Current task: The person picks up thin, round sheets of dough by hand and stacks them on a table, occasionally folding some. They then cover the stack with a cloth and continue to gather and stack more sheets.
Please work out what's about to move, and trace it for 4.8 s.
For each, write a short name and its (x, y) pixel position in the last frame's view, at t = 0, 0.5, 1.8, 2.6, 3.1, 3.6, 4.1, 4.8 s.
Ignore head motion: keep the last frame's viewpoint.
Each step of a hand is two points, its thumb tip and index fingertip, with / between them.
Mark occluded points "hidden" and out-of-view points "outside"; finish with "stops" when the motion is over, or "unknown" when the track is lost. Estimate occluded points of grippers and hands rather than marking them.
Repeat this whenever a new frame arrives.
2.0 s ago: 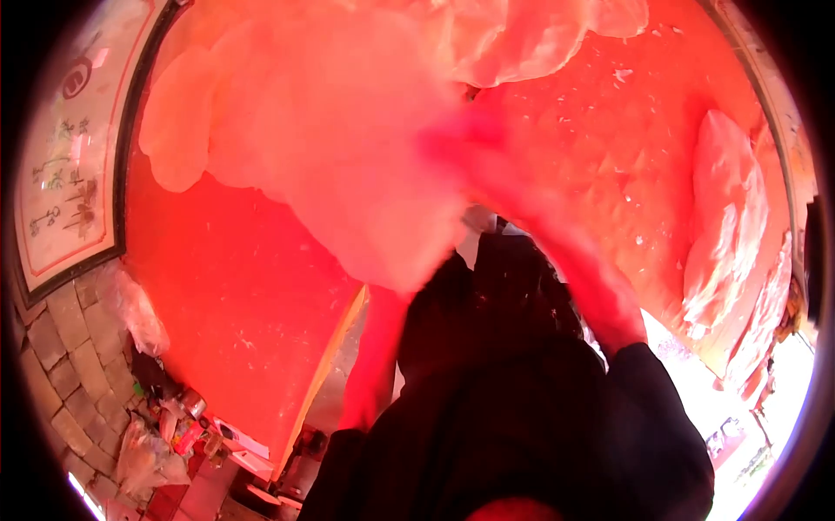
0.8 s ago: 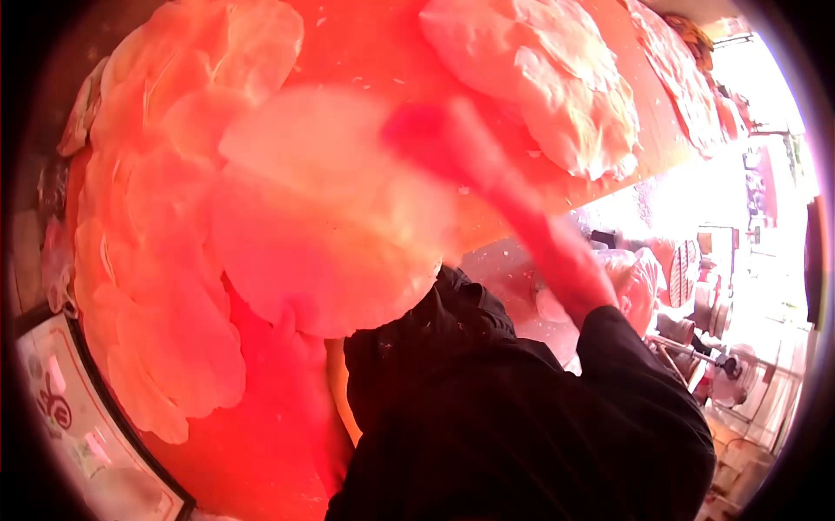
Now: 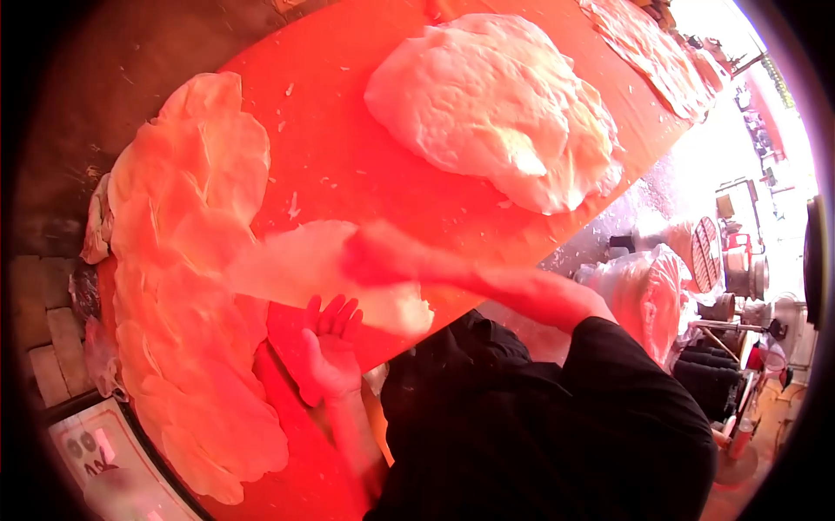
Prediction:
thin round dough sheet: (329, 271) (453, 80) (487, 103) (487, 103) (487, 103) (487, 103) hidden hidden
thin round dough sheet: hidden hidden (252, 336) (259, 324) (384, 267) (598, 47) (526, 80) hidden
thin round dough sheet: hidden hidden (239, 407) hidden hidden (329, 290) (412, 79) (473, 109)
left hand: (307, 327)/(319, 297) (330, 333)/(336, 320) (261, 432)/(267, 415) (308, 360)/(296, 341) (276, 348)/(264, 330) (262, 266)/(245, 241) outside (268, 312)/(250, 305)
right hand: (356, 268)/(350, 255) (513, 62)/(513, 67) (261, 334)/(272, 337) (299, 321)/(294, 317) (450, 155)/(431, 144) (597, 25)/(586, 8) (526, 148)/(530, 123) (472, 207)/(475, 204)

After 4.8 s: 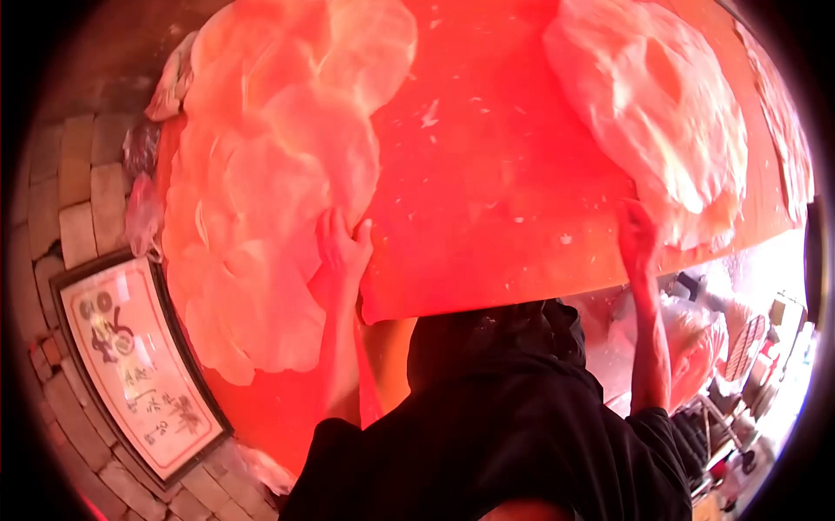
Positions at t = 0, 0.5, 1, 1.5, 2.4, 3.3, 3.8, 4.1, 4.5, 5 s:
thin round dough sheet: hidden (312, 141) (384, 166) (393, 172) (394, 173) (494, 178) (599, 150) (658, 120) (687, 105) hidden
thin round dough sheet: (307, 156) (271, 200) (267, 191) (272, 191) (275, 203) (403, 161) (395, 172) (450, 82) outside (651, 99)
left hand: (362, 220)/(345, 206) (330, 228)/(319, 215) (298, 233)/(298, 230) (314, 200)/(307, 197) (296, 192)/(295, 190) (474, 175)/(476, 176) (373, 180)/(364, 163) unknown
right hand: (624, 209)/(625, 206) (335, 169)/(341, 173) (447, 177)/(443, 165) (492, 155)/(463, 158) (475, 179)/(469, 169) (492, 174)/(490, 166) (655, 140)/(645, 114) unknown

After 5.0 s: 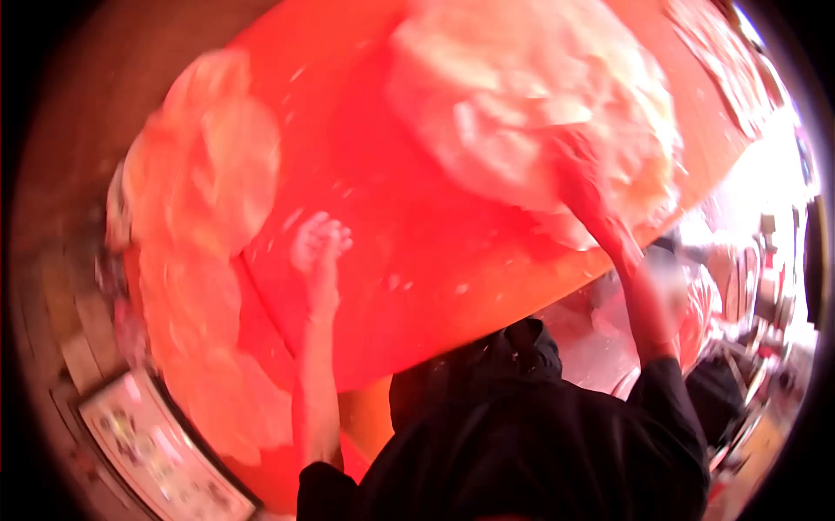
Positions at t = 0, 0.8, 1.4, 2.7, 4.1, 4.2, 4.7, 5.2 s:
thin round dough sheet: hidden (236, 399) (242, 404) (243, 383) hidden hidden hidden hidden
thin round dough sheet: hidden hidden hidden (220, 413) (513, 94) stops
thin round dough sheet: hidden hidden hidden hidden (234, 176) (234, 176) (234, 176) (241, 193)
thin round dough sheet: hidden hidden hidden hidden hidden (197, 299) (191, 296) (156, 287)
left hand: (332, 230)/(324, 215) (267, 406)/(257, 402) (257, 409)/(253, 405) (233, 423)/(226, 415) (339, 214)/(326, 196) (295, 255)/(277, 241) (230, 264)/(211, 256) (179, 304)/(177, 301)
right hand: (557, 162)/(550, 135) (256, 396)/(253, 393) (255, 399)/(253, 395) (265, 355)/(260, 347) (499, 232)/(504, 192) (494, 236)/(496, 201) (266, 213)/(276, 204) (279, 186)/(286, 195)

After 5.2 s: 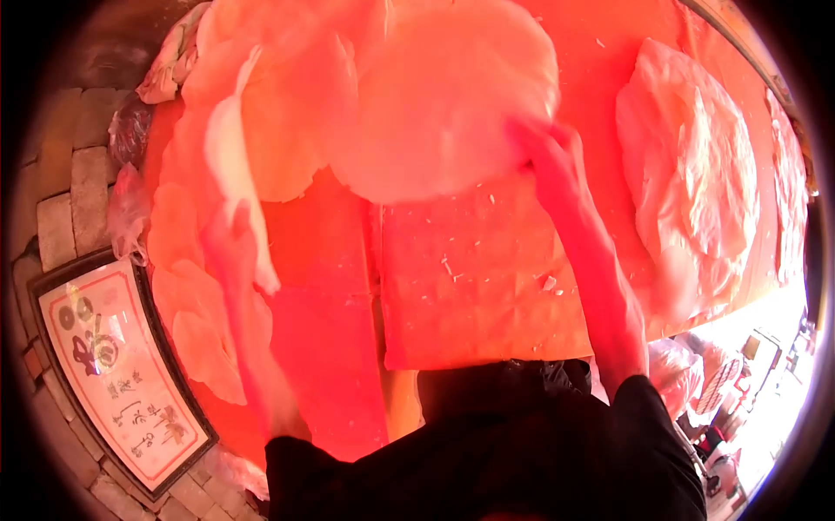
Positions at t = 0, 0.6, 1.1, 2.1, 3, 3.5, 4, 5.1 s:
thin round dough sheet: (444, 104) (804, 254) (774, 276) hidden hidden hidden hidden hidden
thin round dough sheet: (237, 169) (495, 201) (683, 145) (684, 174) (684, 174) (684, 174) hidden hidden
thin round dough sheet: hidden hidden hidden hidden (493, 159) (656, 194) (755, 239) hidden
thin round dough sheet: hidden hidden hidden (295, 123) (395, 210) (489, 219) (650, 150) (682, 162)
left hand: (251, 204)/(247, 198) (477, 217)/(463, 217) (678, 142)/(677, 125) (372, 67)/(347, 47) (452, 293)/(456, 271) (516, 293)/(519, 264) (733, 241)/(726, 184) (400, 34)/(387, 15)

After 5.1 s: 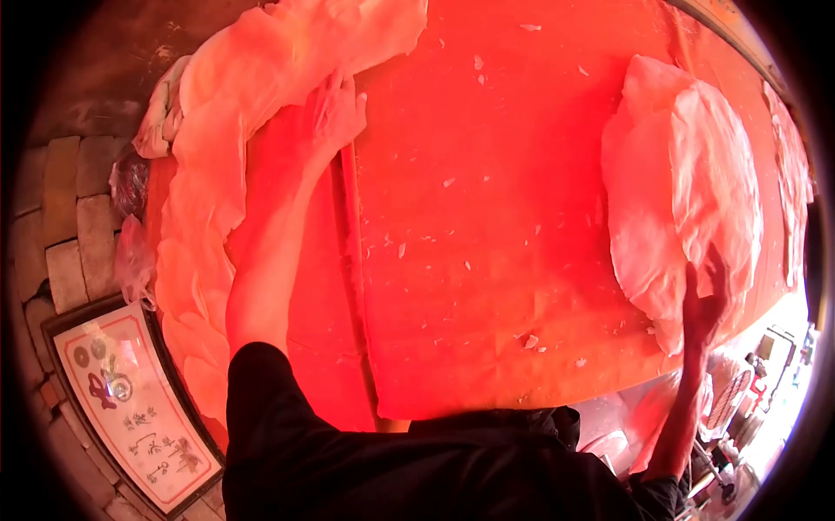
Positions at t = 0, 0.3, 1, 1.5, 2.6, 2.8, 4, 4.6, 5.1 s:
thin round dough sheet: (359, 36) (422, 151) (443, 190) (532, 168) (753, 379) (766, 407) hidden hidden hidden
thin round dough sheet: hidden (241, 75) (222, 96) (250, 74) (734, 365) (785, 272) hidden hidden hidden
thin round dough sheet: hidden hidden hidden hidden (437, 307) (451, 307) (678, 232) stops
bunch of overlapping dough sheets: (193, 300) (193, 300) (193, 300) (193, 300) (193, 300) (193, 300) (193, 300) (212, 374) (219, 361)
left hand: (363, 93)/(349, 73) (418, 237)/(416, 203) (261, 127)/(257, 107) (276, 131)/(278, 103) (469, 397)/(481, 384) (489, 406)/(478, 390) (309, 405)/(290, 397) (246, 413)/(227, 402) (219, 402)/(205, 389)
right hand: (694, 264)/(711, 244) (576, 215)/(543, 216) (529, 232)/(527, 221) (638, 206)/(633, 179) (759, 337)/(779, 317) unknown

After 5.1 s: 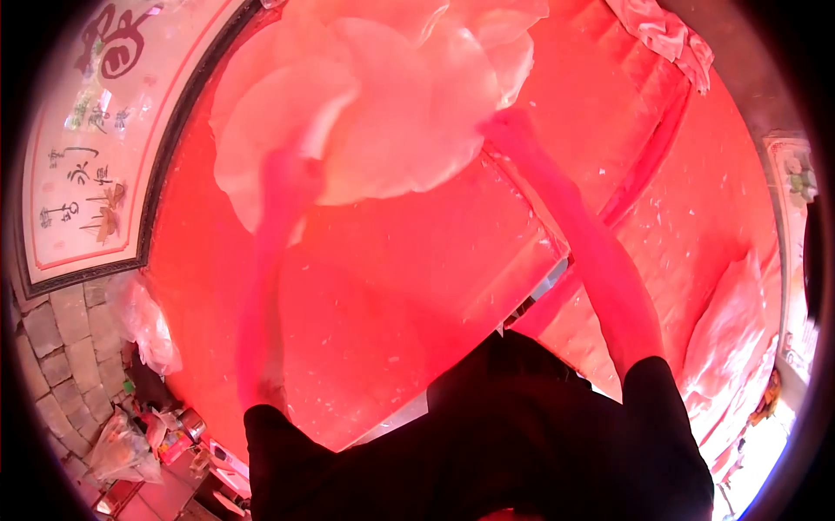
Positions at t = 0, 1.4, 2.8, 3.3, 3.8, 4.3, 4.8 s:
bunch of overlapping dough sheets: (372, 111) (479, 191) (491, 202) (467, 175) (706, 269) (699, 328) (699, 328)
left hand: (305, 157)/(304, 122) (520, 336)/(530, 330) (676, 193)/(674, 158) (579, 228)/(578, 190) (705, 370)/(724, 355) (692, 405)/(708, 397) (695, 229)/(695, 212)
right hand: (480, 108)/(481, 114) (593, 266)/(594, 251) (703, 114)/(712, 92) (521, 175)/(535, 144) (772, 381)/(769, 366) (676, 453)/(676, 440) (635, 448)/(631, 442)

